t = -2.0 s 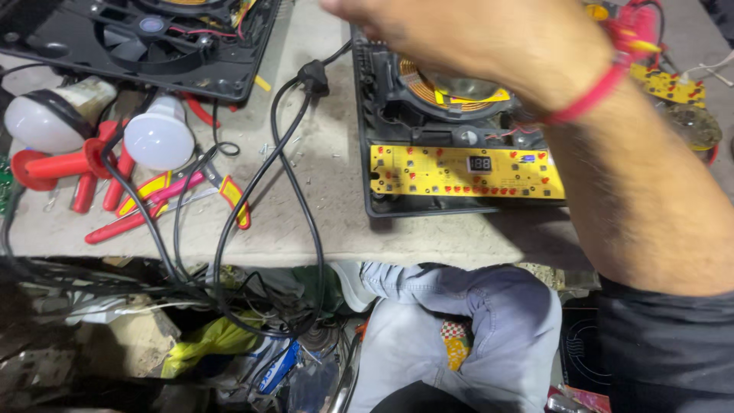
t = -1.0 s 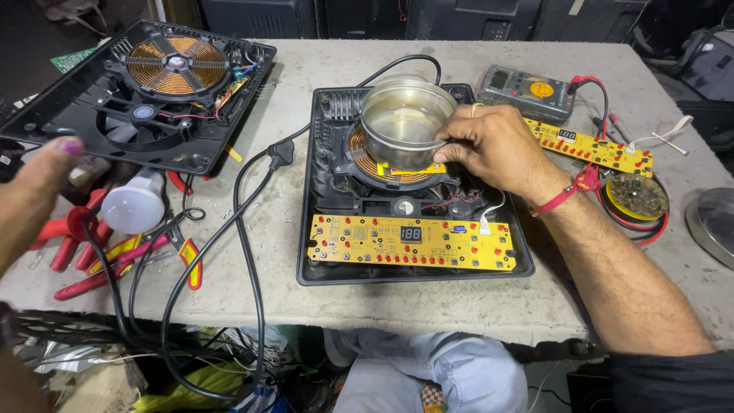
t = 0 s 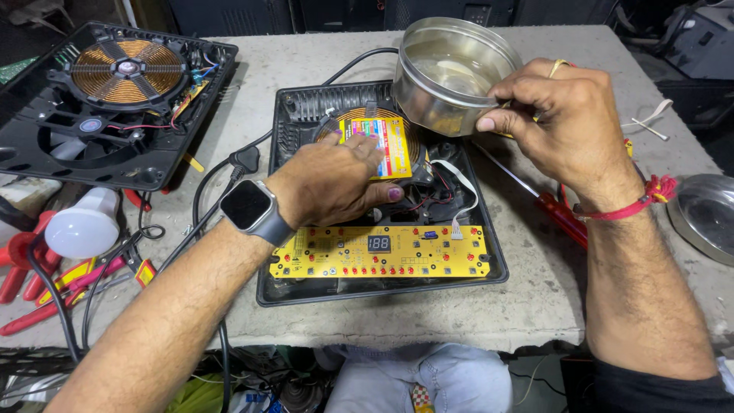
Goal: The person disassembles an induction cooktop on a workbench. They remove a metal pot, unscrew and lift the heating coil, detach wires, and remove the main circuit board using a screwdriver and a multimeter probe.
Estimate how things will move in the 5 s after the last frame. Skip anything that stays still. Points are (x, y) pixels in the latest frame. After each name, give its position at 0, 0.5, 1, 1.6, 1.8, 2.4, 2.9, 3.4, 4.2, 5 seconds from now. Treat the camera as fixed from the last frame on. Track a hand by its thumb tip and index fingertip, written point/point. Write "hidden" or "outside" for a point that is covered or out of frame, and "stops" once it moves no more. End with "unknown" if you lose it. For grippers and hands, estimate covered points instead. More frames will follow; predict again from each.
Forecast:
small steel pot: (454, 78) (463, 73) (467, 72) (467, 72) (464, 75) (472, 72) (479, 76) (475, 81) (405, 106) (359, 88)
colourful printed card with white back: (376, 147) (377, 146) (363, 102) (336, 98) (339, 103) (370, 128) (366, 147) (356, 147) stops
left hand: (394, 195)/(371, 161) (403, 183)/(367, 125) (353, 118)/(347, 124) (335, 113)/(325, 84) (338, 112)/(334, 93) (354, 138)/(361, 122) (361, 166)/(366, 138) (323, 167)/(317, 129) (207, 270)/(205, 255) (270, 223)/(258, 192)
right hand: (479, 126)/(495, 101) (482, 122)/(499, 97) (486, 121)/(505, 97) (484, 120)/(504, 94) (482, 123)/(502, 96) (486, 121)/(505, 94) (486, 119)/(501, 95) (482, 119)/(491, 100) (437, 145)/(447, 121) (393, 125)/(401, 94)

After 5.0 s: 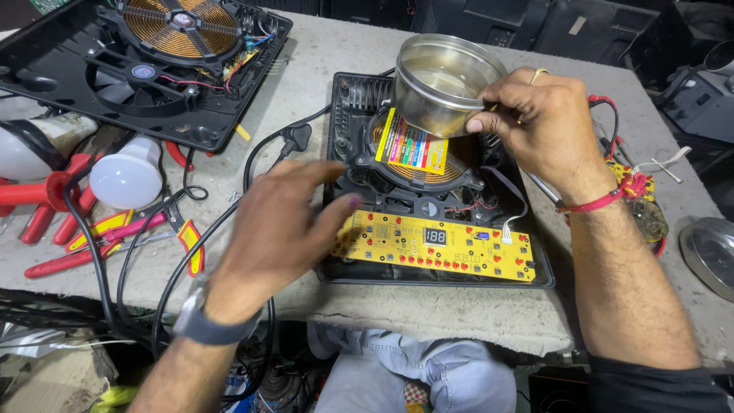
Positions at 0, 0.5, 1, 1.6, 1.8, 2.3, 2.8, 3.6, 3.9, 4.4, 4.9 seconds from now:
small steel pot: (447, 86) (469, 87) (461, 90) (447, 102) (438, 111) (435, 117) (437, 121) (437, 124) stops
colourful printed card with white back: (413, 145) (422, 142) (436, 150) (422, 174) stops
left hand: (348, 202)/(334, 170) (447, 185)/(399, 114) (452, 185)/(426, 119) (419, 200)/(410, 136) (371, 171)/(365, 120) (340, 163)/(332, 120) (303, 181)/(292, 135) (284, 217)/(272, 168) (260, 247)/(241, 199) (208, 301)/(192, 271) (199, 295)/(189, 279)
right hand: (468, 127)/(483, 99) (484, 125)/(500, 99) (479, 128)/(492, 101) (467, 142)/(478, 118) (458, 148)/(468, 127) (449, 159)/(462, 139) (449, 164)/(462, 150) (451, 172)/(465, 149) (495, 131)/(514, 108) (580, 91)/(594, 76) (658, 133)/(640, 157)

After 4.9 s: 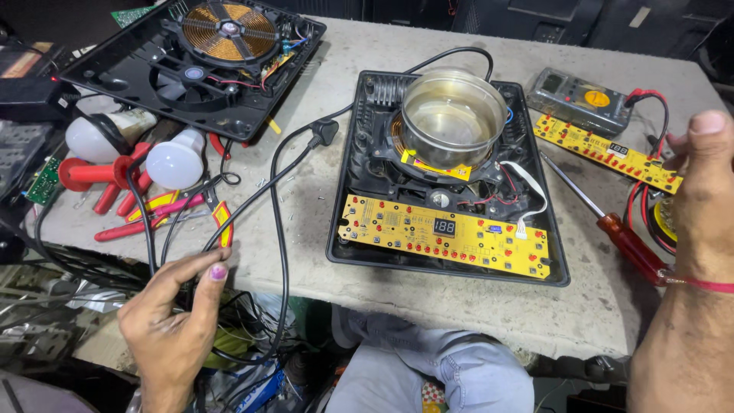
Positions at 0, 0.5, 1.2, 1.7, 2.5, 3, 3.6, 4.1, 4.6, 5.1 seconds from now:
small steel pot: (452, 117) (452, 117) (452, 117) (452, 117) (452, 117) (452, 117) (452, 117) (449, 117) (599, 86) (622, 101)
colourful printed card with white back: (436, 169) (436, 169) (436, 169) (436, 169) (436, 169) (436, 169) (436, 169) (436, 169) (449, 144) (451, 146)
left hand: (220, 264)/(213, 249) (307, 202)/(301, 185) (251, 219)/(256, 244) (257, 227)/(262, 243) (258, 224)/(262, 238) (249, 220)/(252, 238) (302, 159)/(299, 181) (393, 82)/(380, 86) (416, 174)/(430, 127) (433, 189)/(441, 146)
right hand: (701, 124)/(681, 151) (658, 172)/(657, 188) (614, 179)/(618, 208) (581, 185)/(597, 206) (582, 185)/(598, 203) (579, 189)/(596, 207) (562, 167)/(572, 149) (459, 158)/(474, 144) (607, 117)/(635, 105) (619, 145)/(655, 135)

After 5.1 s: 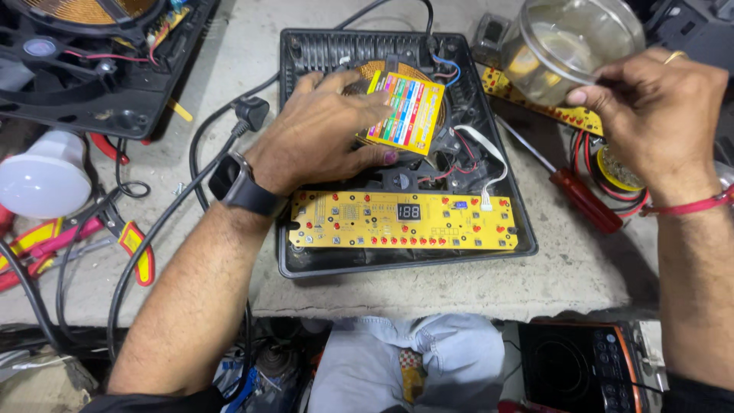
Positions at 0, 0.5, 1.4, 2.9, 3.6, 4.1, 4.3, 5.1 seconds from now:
small steel pot: (570, 48) (499, 45) (647, 34) (626, 47) stops
colourful printed card with white back: (401, 112) (401, 110) (402, 110) (607, 56) (570, 106) stops
red-handled screwdriver: (557, 176) (557, 176) (557, 176) (557, 176) (559, 178) (605, 20) (546, 15) (355, 13)
left hand: (390, 166)/(391, 114) (390, 167)/(392, 107) (388, 164)/(389, 124) (336, 125)/(330, 60) (316, 103)/(320, 66) (406, 84)/(412, 58) (379, 68)/(380, 48) (335, 95)/(334, 86)
right hand: (571, 97)/(604, 83) (507, 99)/(531, 79) (623, 53)/(650, 27) (623, 69)/(629, 70) (579, 200)/(606, 193) (683, 30)/(650, 32) outside/(582, 10) outside

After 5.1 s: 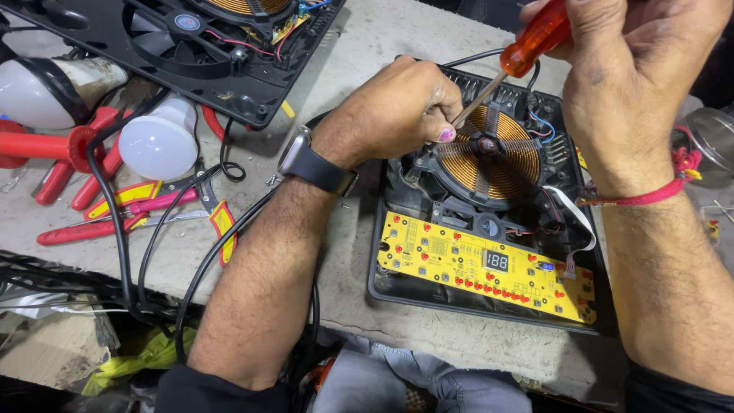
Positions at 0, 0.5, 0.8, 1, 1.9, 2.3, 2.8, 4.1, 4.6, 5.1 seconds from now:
red-handled screwdriver: (507, 71) (602, 112) (686, 105) outside (507, 246) (518, 280) (503, 368) (491, 70) (464, 73) (470, 81)
left hand: (447, 135)/(448, 127) (577, 123)/(561, 148) (624, 177)/(611, 183) outside/(695, 254) (424, 158)/(431, 144) (544, 205)/(560, 185) (421, 147)/(468, 198) (440, 131)/(449, 129) (435, 142)/(430, 131) (450, 124)/(464, 123)
right hand: (594, 16)/(575, 30) outside/(708, 37) outside unknown

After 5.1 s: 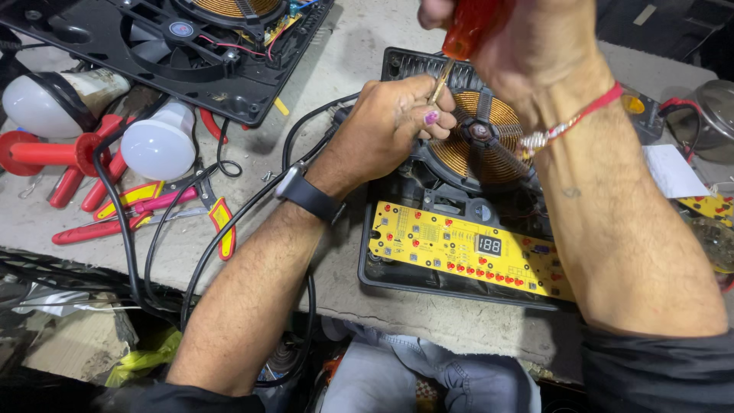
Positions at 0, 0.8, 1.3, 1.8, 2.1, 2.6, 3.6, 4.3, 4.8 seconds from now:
red-handled screwdriver: (451, 63) (457, 52) (442, 55) (447, 58) (451, 57) (450, 57) (636, 95) (633, 119) (621, 124)
left hand: (437, 108)/(451, 107) (439, 118)/(442, 118) (442, 122)/(418, 116) (439, 125)/(418, 120) (435, 129)/(427, 122) (429, 127)/(415, 117) (337, 170)/(352, 159) (401, 110)/(398, 82) unknown
right hand: outside/(491, 1) (441, 57)/(461, 6) (421, 69)/(443, 56) (418, 88)/(431, 69) (438, 83)/(442, 61) (426, 99)/(430, 73) (632, 89)/(655, 83) (584, 142)/(615, 126) (584, 146)/(595, 148)

